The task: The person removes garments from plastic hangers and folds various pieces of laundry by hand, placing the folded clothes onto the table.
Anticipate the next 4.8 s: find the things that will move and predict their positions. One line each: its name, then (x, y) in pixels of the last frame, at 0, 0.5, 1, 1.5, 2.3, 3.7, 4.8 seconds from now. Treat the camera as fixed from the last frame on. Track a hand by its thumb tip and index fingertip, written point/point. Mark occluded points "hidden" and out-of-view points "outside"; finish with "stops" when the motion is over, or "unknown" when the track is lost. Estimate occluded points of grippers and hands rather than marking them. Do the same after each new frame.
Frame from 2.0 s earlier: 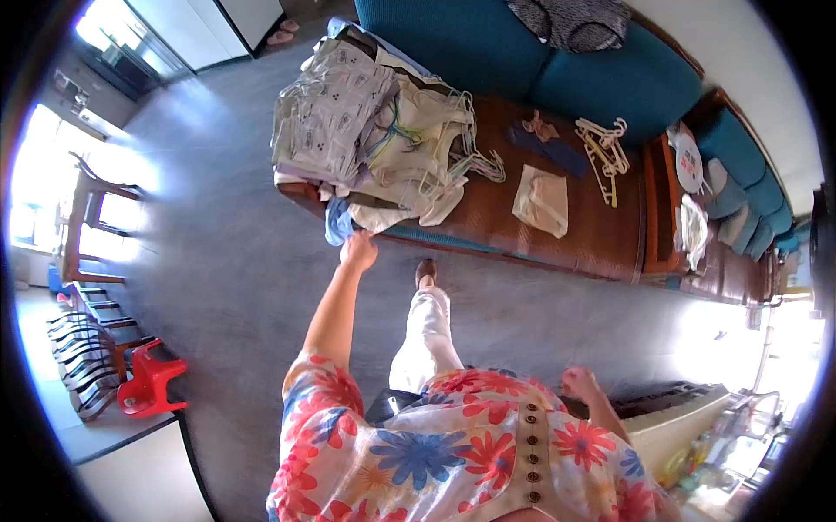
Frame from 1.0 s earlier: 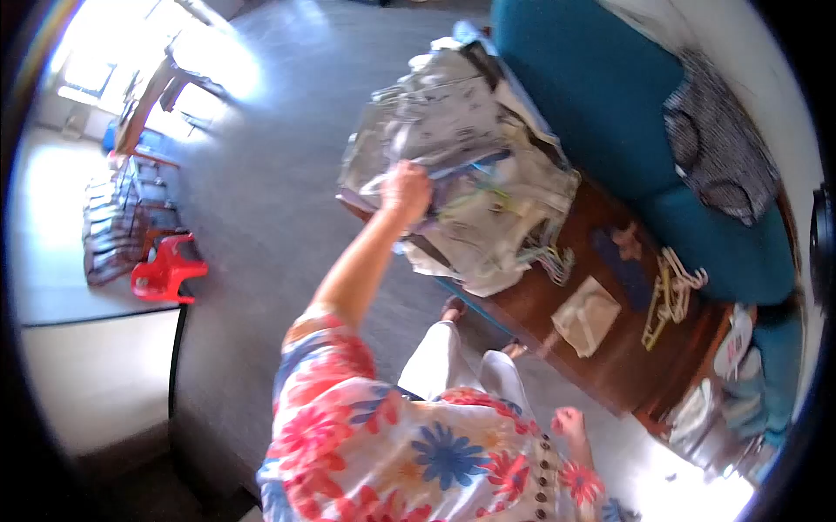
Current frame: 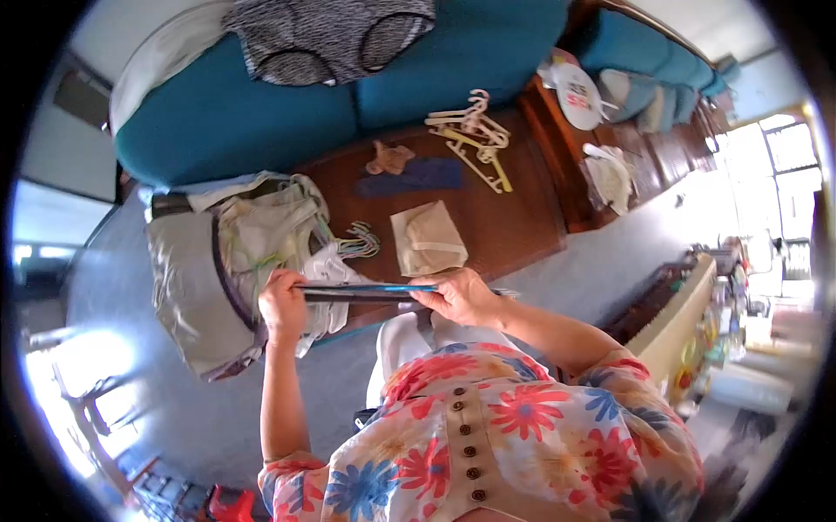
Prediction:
gray printed underwear: (353, 295) (429, 277) (481, 246) (604, 176) (555, 198) (573, 220) (514, 221)
blue hanger: (398, 288) (570, 188) (673, 207) hidden hidden hidden hidden
left hand: (293, 290)/(303, 281) (337, 286)/(348, 278) (438, 249)/(435, 233) (568, 203)/(569, 187) (472, 300)/(480, 278) (552, 225)/(555, 207) (501, 234)/(497, 222)
right hand: (418, 295)/(413, 288) (606, 187)/(587, 183) (685, 182)/(681, 187) (588, 171)/(571, 146) (601, 197)/(600, 192) (578, 228)/(570, 223) (538, 231)/(535, 224)

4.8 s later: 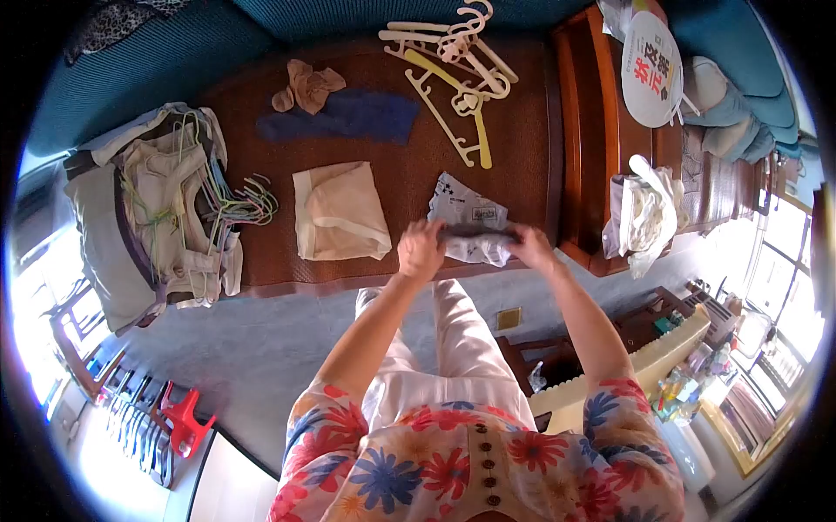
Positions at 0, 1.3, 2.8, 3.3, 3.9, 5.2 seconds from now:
gray printed underwear: (470, 224) (428, 197) (428, 197) (421, 196) (493, 201) (491, 205)
bunch of white and yellow plastic hangers: (451, 78) (426, 61) (536, 71) (530, 79) stops
navy blue socks: (342, 119) (342, 119) (312, 101) stops
folded beige underwear: (340, 211) (340, 211) (340, 211) (332, 207) (348, 205) (355, 191)
left hand: (441, 241)/(441, 221) (401, 185)/(396, 177) (331, 101)/(318, 75) (337, 185)/(333, 162) (350, 169)/(340, 151) (113, 296)/(113, 285)
right hand: (506, 247)/(508, 231) (456, 83)/(489, 44) (543, 101)/(567, 96) (439, 187)/(466, 155) (516, 195)/(527, 182) (244, 257)/(248, 245)

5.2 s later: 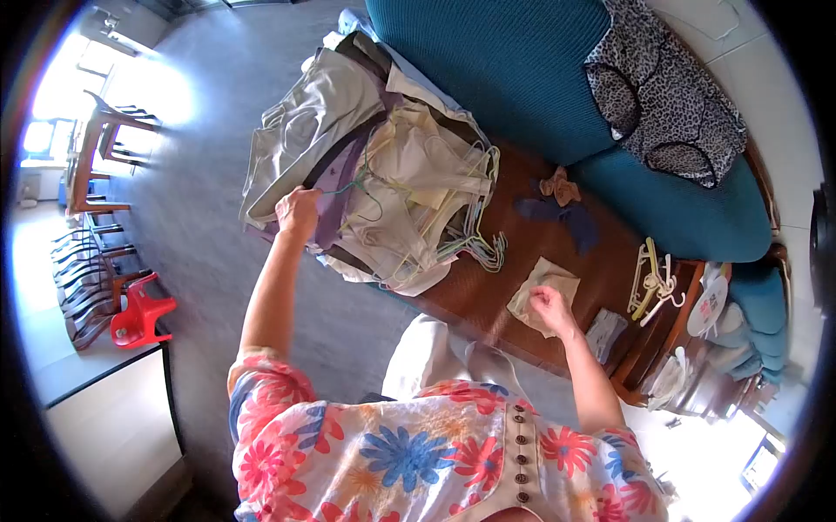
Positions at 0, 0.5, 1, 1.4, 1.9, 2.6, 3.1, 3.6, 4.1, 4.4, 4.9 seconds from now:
light gray underwear with dark waistband: (311, 134) (349, 148) (475, 310) (532, 331) (575, 376) (655, 373) (631, 368) (629, 389) (587, 357) (617, 331) (581, 335)
green hanger: (355, 189) (441, 179) (547, 311) (606, 352) (704, 404) hidden hidden hidden hidden hidden hidden
left hand: (311, 201)/(320, 192) (352, 226)/(367, 206) (467, 256)/(489, 255) (534, 303)/(557, 294) (595, 367)/(601, 360) (673, 389)/(687, 378) (650, 441)/(667, 434) (611, 461)/(611, 449) (583, 278)/(581, 277) (578, 280)/(591, 284) (613, 371)/(618, 363)
right hand: (531, 299)/(530, 292) (527, 269)/(541, 231) (542, 317)/(544, 304) (613, 365)/(605, 362) (705, 426)/(705, 421) (681, 398)/(685, 390) (629, 335)/(625, 324) (650, 342)/(644, 330) (624, 396)/(626, 378) (668, 368)/(668, 356) (631, 367)/(641, 354)

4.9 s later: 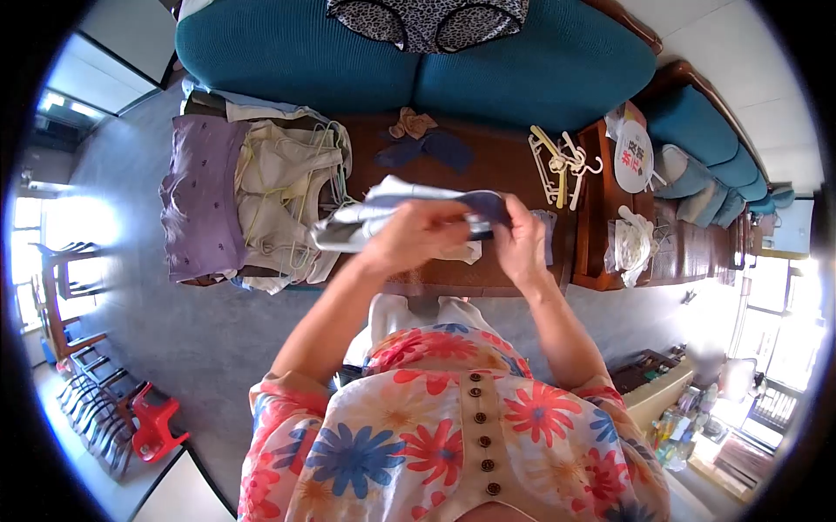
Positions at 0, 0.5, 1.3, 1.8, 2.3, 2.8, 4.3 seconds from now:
light gray underwear with dark waistband: (411, 215) (496, 232) (483, 228) (510, 76) (443, 311) (461, 300) (461, 287)
left hand: (462, 231)/(470, 222) (477, 274)/(488, 258) (403, 193)/(401, 189) (373, 100)/(392, 64) (374, 305)/(390, 288) (354, 332)/(380, 315) (407, 291)/(411, 290)
right hand: (486, 218)/(486, 198) (508, 207)/(494, 188) (566, 214)/(559, 210) (627, 176)/(615, 156) (522, 344)/(518, 340) (565, 335)/(551, 319) (520, 292)/(520, 296)

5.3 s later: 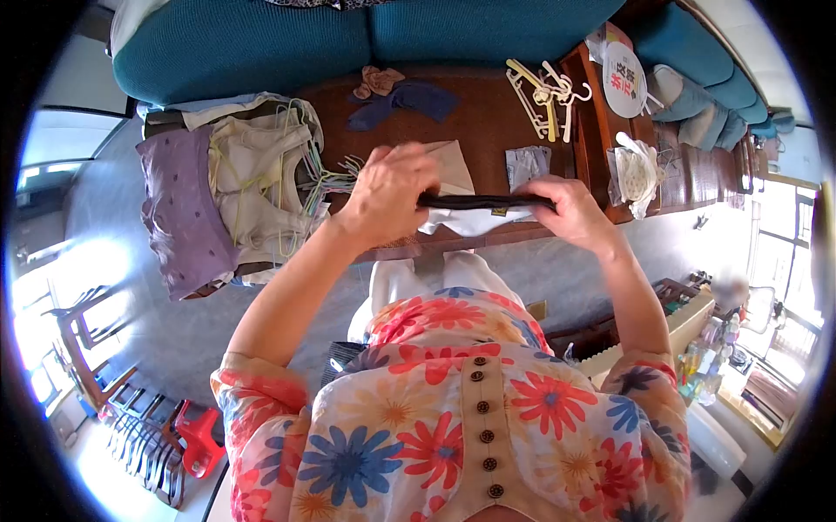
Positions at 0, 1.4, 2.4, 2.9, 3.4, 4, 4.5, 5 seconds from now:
light gray underwear with dark waistband: (481, 211) (463, 237) (492, 114) stops
purple patterned underwear: (183, 211) (183, 211) (183, 211) (183, 211) (183, 211) (170, 213) (283, 213) (344, 216)
lime yellow hanger: hidden hidden hidden (264, 168) (238, 185) (202, 176) (224, 244) (398, 225)
left hand: (418, 210)/(426, 190) (411, 249)/(428, 219) (442, 106)/(448, 95) (388, 186)/(389, 177) (245, 222)/(235, 210) (204, 233)/(202, 225) (177, 256)/(178, 247) (284, 203)/(289, 187)
right hand: (537, 212)/(521, 197) (510, 269)/(506, 239) (506, 195)/(498, 181) (520, 210)/(514, 205) (450, 231)/(450, 227) (371, 195)/(369, 184) (249, 266)/(236, 240) (432, 260)/(424, 227)

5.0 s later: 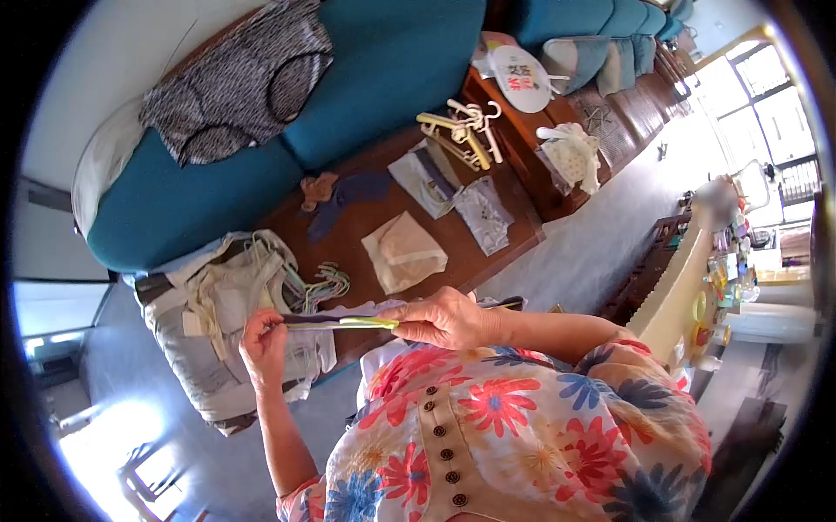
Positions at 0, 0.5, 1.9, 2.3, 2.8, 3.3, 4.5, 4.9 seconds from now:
purple patterned underwear: (333, 321) (444, 263) (428, 257) (439, 239) (456, 241) (445, 252) (432, 264) (447, 240)
lime yellow hanger: (359, 322) (561, 204) (613, 135) stops
left hand: (280, 331)/(278, 318) (372, 270)/(380, 259) (326, 214)/(306, 205) (362, 277)/(381, 267) (375, 263)/(378, 253) (379, 283)/(355, 240) (413, 255)/(399, 245) (449, 258)/(430, 231)
right hand: (398, 336)/(380, 315) (600, 220)/(589, 213) (469, 253)/(450, 251) (471, 196)/(450, 187) (528, 168)/(518, 162) (526, 214)/(503, 165) (479, 253)/(462, 222) (450, 231)/(442, 225)

